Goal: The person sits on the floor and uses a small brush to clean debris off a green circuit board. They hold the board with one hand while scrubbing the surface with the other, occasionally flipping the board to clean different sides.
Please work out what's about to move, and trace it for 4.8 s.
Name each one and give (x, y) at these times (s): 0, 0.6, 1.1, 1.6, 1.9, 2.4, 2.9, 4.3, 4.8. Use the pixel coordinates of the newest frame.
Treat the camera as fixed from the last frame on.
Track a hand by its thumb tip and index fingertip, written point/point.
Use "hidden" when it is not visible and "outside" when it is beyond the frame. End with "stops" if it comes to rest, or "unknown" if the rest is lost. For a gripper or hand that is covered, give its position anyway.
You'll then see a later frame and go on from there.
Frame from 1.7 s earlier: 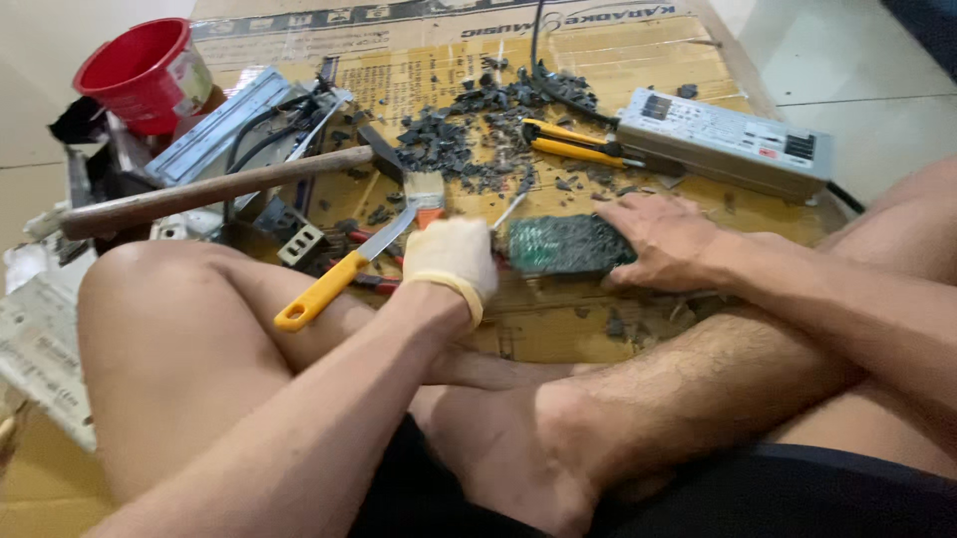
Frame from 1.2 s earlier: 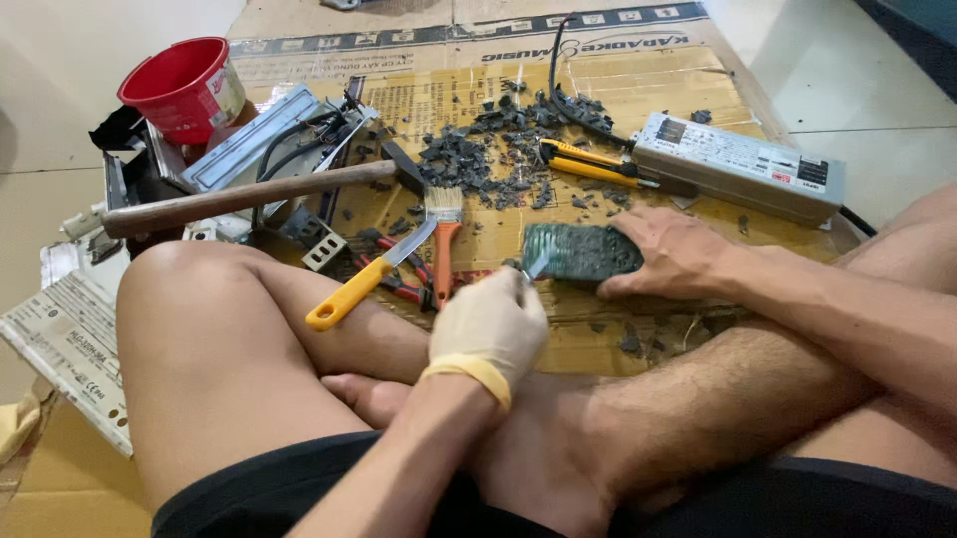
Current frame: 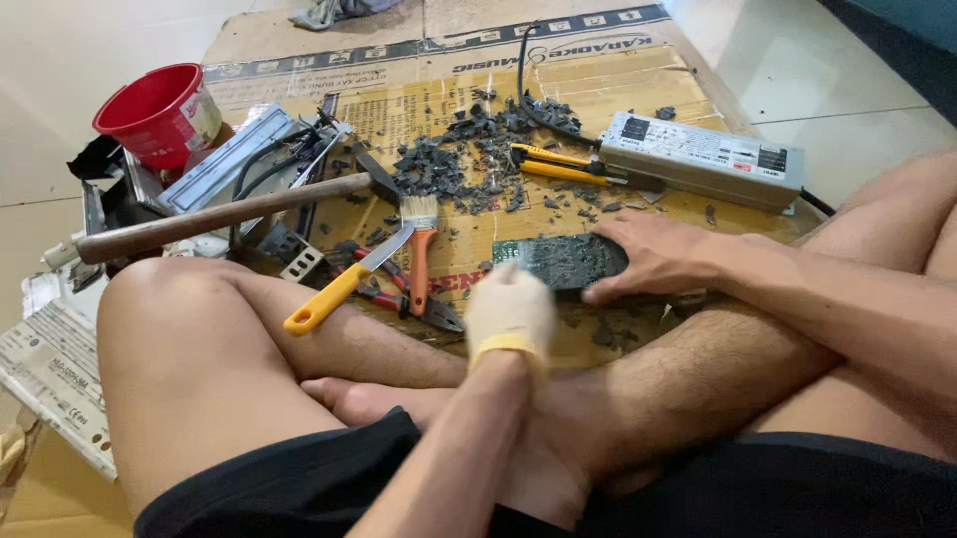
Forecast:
wooden-handled flat screwdriver: (505, 275) (558, 271) (565, 275) (585, 283) (584, 281) (586, 269) (584, 277) (606, 279) (596, 275)
left hand: (534, 278)/(536, 268) (556, 284)/(560, 273) (560, 291)/(568, 278) (580, 299)/(588, 283) (577, 299)/(588, 281) (581, 291)/(591, 294) (576, 293)/(592, 295) (600, 295)/(616, 293) (589, 294)/(598, 296)
right hand: (583, 299)/(594, 232) (568, 253)/(598, 239) (618, 209)/(627, 222) (610, 296)/(627, 232) (614, 295)/(621, 231) (610, 296)/(612, 234) (611, 298)/(618, 234) stops

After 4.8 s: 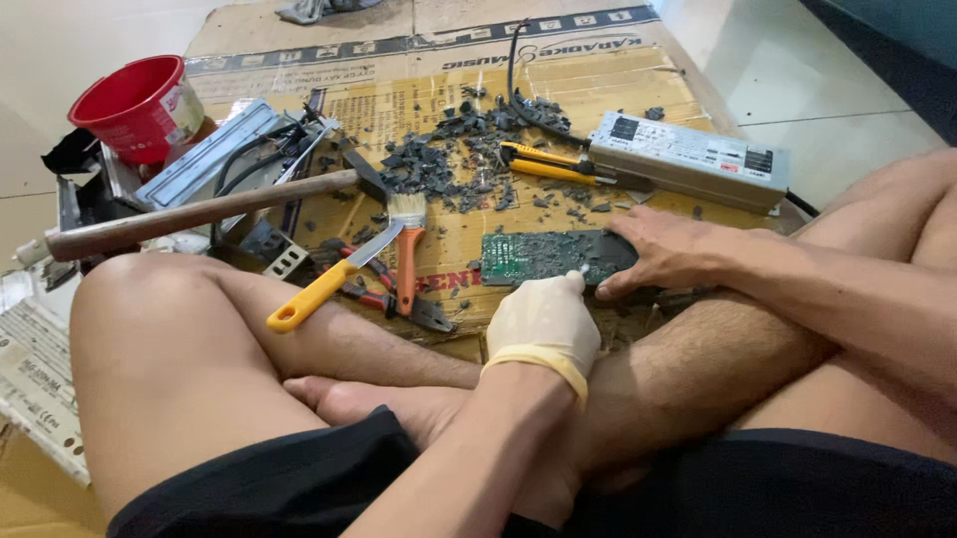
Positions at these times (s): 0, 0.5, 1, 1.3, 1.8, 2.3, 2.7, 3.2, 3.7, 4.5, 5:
wooden-handled flat screwdriver: (580, 273) (583, 272) (577, 272) (554, 273) (510, 274) hidden hidden hidden hidden (452, 276) (436, 301)
yellow-handled knife: (335, 276) (335, 276) (335, 276) (335, 276) (335, 276) (335, 276) (335, 276) (335, 276) (335, 276) (335, 276) (298, 264)
left hand: (573, 293)/(582, 295) (576, 288)/(591, 282) (573, 284)/(583, 283) (579, 290)/(578, 275) (523, 303)/(532, 294) (487, 277)/(493, 283) (584, 298)/(594, 313) (551, 297)/(566, 304) (464, 310)/(466, 291) (449, 285)/(465, 293) (365, 236)/(357, 250)
right hand: (596, 294)/(607, 236) (596, 294)/(605, 233) (592, 288)/(605, 227) (593, 281)/(603, 222) (583, 287)/(610, 228) (574, 287)/(612, 221) (582, 288)/(618, 231) (618, 284)/(588, 223) (617, 288)/(589, 222) (598, 293)/(603, 229) (619, 299)/(631, 240)

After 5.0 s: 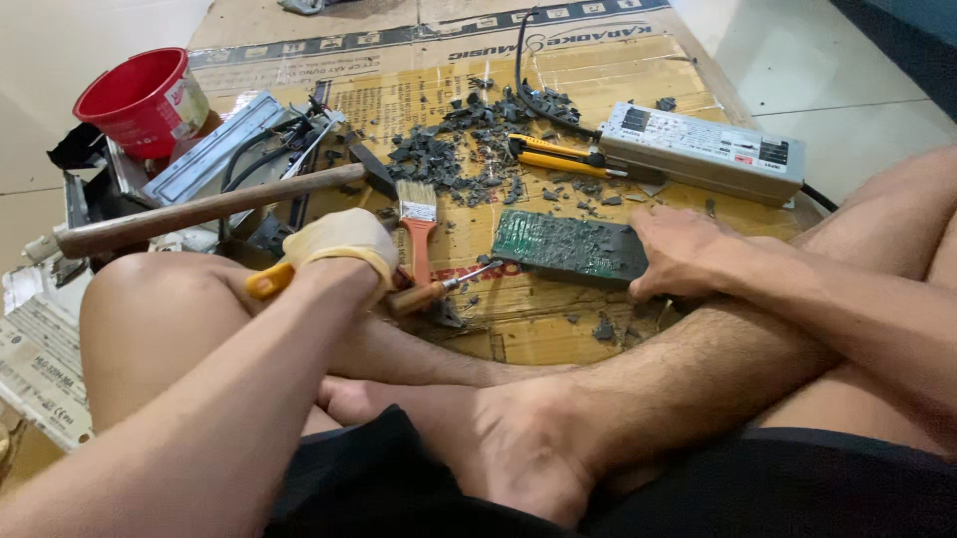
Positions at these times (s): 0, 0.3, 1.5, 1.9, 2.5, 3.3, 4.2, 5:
green circuit board with dark potting: (580, 248) (582, 252) (597, 281) (588, 282) (580, 278) (579, 275) (577, 275) (570, 273)
yellow-handled knife: (307, 263) (378, 248) (472, 345) (465, 353) (451, 353) (475, 336) (394, 295) (328, 268)
orange-handled paintbrush: (419, 232) (465, 210) (460, 235) (460, 235) (460, 235) (460, 235) (460, 235) (457, 224)
left hand: (373, 234)/(365, 248) (465, 214)/(447, 236) (579, 307)/(565, 322) (551, 325)/(536, 324) (557, 313)/(541, 325) (579, 299)/(550, 318) (477, 263)/(456, 273) (449, 263)/(438, 257)
right hand: (630, 296)/(642, 235) (641, 301)/(637, 241) (651, 319)/(629, 257) (647, 322)/(625, 253) (642, 320)/(626, 253) (638, 308)/(625, 252) (637, 308)/(622, 253) (599, 318)/(602, 246)

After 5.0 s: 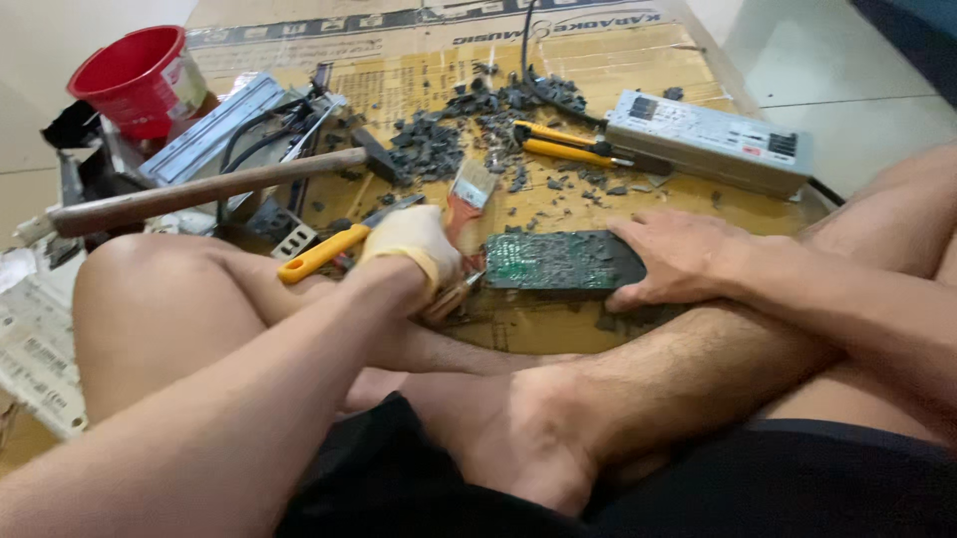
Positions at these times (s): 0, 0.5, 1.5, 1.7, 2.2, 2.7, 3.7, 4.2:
green circuit board with dark potting: (574, 262) (579, 260) (591, 253) (581, 248) (568, 241) (577, 251) stops
wooden-handled flat screwdriver: (453, 296) (453, 296) (453, 296) (453, 296) (453, 296) (459, 269) (506, 293) (513, 286)
orange-handled paintbrush: (462, 209) (466, 205) (574, 242) (465, 231) (381, 183) (412, 190) stops
left hand: (452, 250)/(441, 244) (461, 220)/(457, 252) (551, 226)/(560, 243) (449, 225)/(444, 242) (392, 211)/(388, 219) (459, 280)/(442, 281) (497, 321)/(505, 315) (497, 310)/(516, 301)
right hand: (603, 308)/(607, 235) (629, 308)/(644, 240) (619, 300)/(642, 238) (612, 303)/(641, 239) (589, 296)/(612, 226) (600, 291)/(599, 220) (536, 282)/(551, 217) (534, 282)/(550, 217)

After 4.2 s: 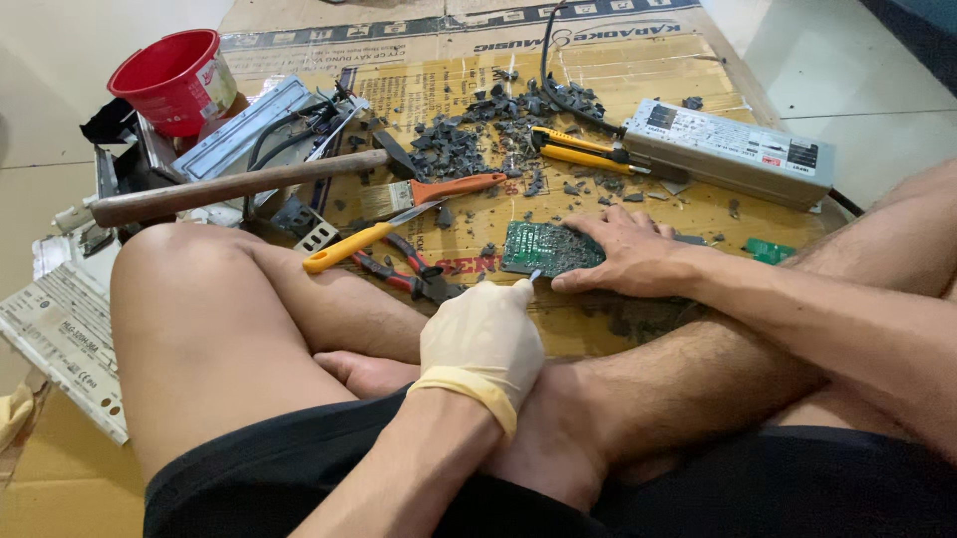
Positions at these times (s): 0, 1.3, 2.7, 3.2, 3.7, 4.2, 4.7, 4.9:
wooden-handled flat screwdriver: (529, 281) (525, 269) (528, 265) (548, 265) (556, 267) (534, 257) (556, 268) (540, 263)
left hand: (510, 310)/(529, 302) (528, 281)/(537, 288) (527, 292)/(533, 290) (538, 286)/(553, 281) (553, 283)/(563, 279) (539, 284)/(548, 282) (553, 291)/(566, 282) (539, 287)/(548, 276)
right hand: (547, 284)/(564, 221) (549, 277)/(564, 218) (545, 266)/(570, 213) (555, 269)/(573, 211) (555, 267)/(572, 209) (550, 268)/(571, 210) (557, 276)/(574, 212) (570, 287)/(573, 217)

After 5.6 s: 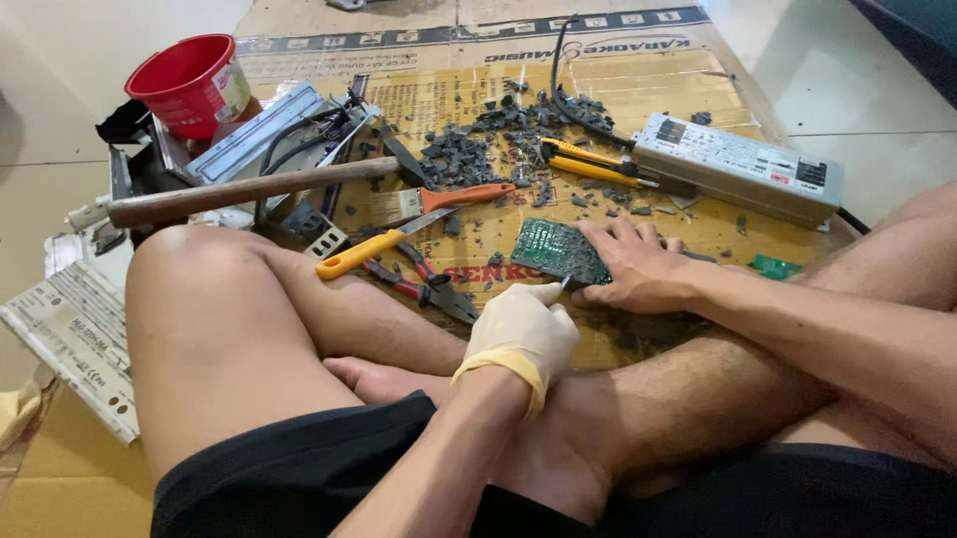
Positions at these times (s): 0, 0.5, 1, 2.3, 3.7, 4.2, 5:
left hand: (555, 305)/(562, 289) (550, 309)/(561, 294) (568, 305)/(565, 308) (540, 299)/(564, 307) (571, 310)/(586, 315) (529, 283)/(550, 285) (569, 304)/(584, 303)
right hand: (584, 297)/(575, 227) (586, 301)/(579, 228) (571, 293)/(594, 229) (572, 310)/(583, 240) (572, 298)/(596, 240) (573, 295)/(591, 234) (572, 293)/(592, 230)

